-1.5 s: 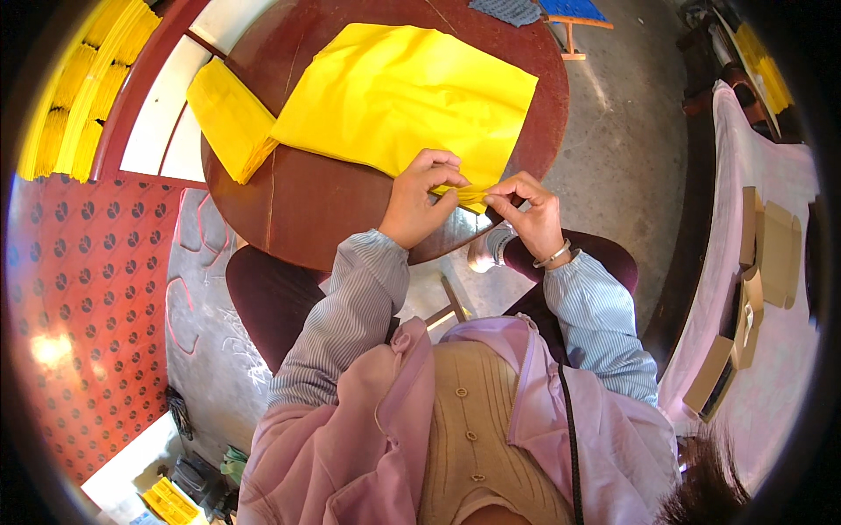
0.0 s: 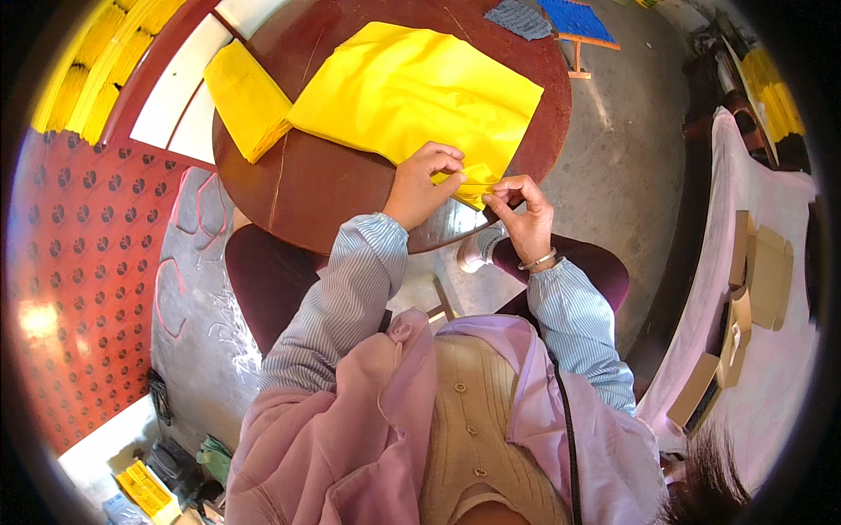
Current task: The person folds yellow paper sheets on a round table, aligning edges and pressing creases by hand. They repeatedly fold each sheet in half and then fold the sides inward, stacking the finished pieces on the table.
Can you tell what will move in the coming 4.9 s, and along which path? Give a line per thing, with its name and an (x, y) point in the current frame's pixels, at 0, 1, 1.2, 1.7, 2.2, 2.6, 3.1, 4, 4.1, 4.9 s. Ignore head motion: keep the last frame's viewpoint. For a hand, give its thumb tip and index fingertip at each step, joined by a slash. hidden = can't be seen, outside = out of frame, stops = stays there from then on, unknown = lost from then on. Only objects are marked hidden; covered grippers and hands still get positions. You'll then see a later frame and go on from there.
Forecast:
right hand: (487, 195)/(491, 189) (490, 201)/(493, 195) (490, 199)/(493, 195) (490, 198)/(493, 194) (490, 198)/(495, 195) (490, 198)/(493, 172) (538, 85)/(537, 80) (496, 213)/(494, 200) (492, 211)/(488, 197) (490, 198)/(492, 192)

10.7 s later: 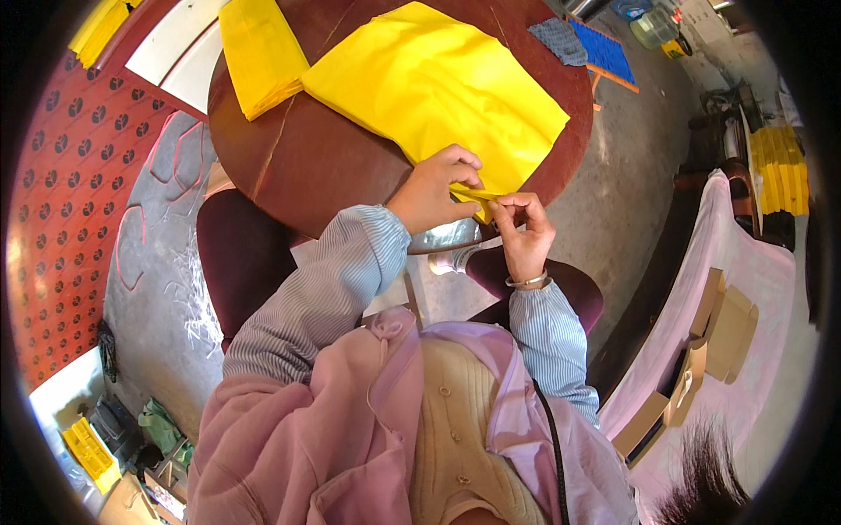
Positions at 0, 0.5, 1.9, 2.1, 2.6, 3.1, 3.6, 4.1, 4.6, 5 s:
left hand: (472, 204)/(472, 189) (477, 205)/(473, 196) (473, 188)/(470, 181) (466, 194)/(471, 185) (472, 199)/(472, 186) (470, 192)/(470, 183) (472, 190)/(471, 181) (469, 198)/(472, 187) (473, 186)/(470, 179) (470, 194)/(470, 184)
right hand: (491, 205)/(500, 203) (563, 62)/(569, 52) (496, 212)/(496, 202) stops

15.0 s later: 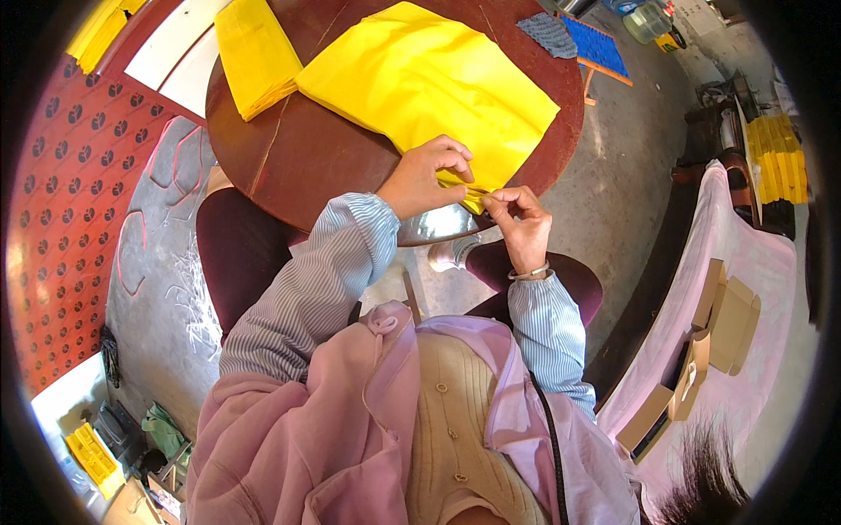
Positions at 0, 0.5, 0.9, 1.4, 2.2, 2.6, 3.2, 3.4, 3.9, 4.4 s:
bunch of yellow paper sheets: (430, 91) (430, 92) (431, 89) (433, 85) (460, 130) (460, 129) (448, 141) (447, 139) (451, 142) (453, 133)
left hand: (460, 192)/(463, 179) (458, 193)/(463, 180) (462, 188)/(459, 176) (469, 186)/(471, 173) (454, 220)/(489, 171) (378, 204)/(423, 132) (362, 140)/(354, 90) (363, 130)/(353, 88) (360, 135)/(349, 87) (365, 121)/(347, 81)
right hand: (485, 202)/(490, 199) (485, 201)/(490, 198) (495, 199)/(506, 180) (480, 200)/(481, 180) (548, 218)/(531, 203) (555, 205)/(539, 193) (559, 172)/(549, 170) (557, 171)/(550, 169) (545, 178)/(545, 167) (545, 167)/(548, 165)

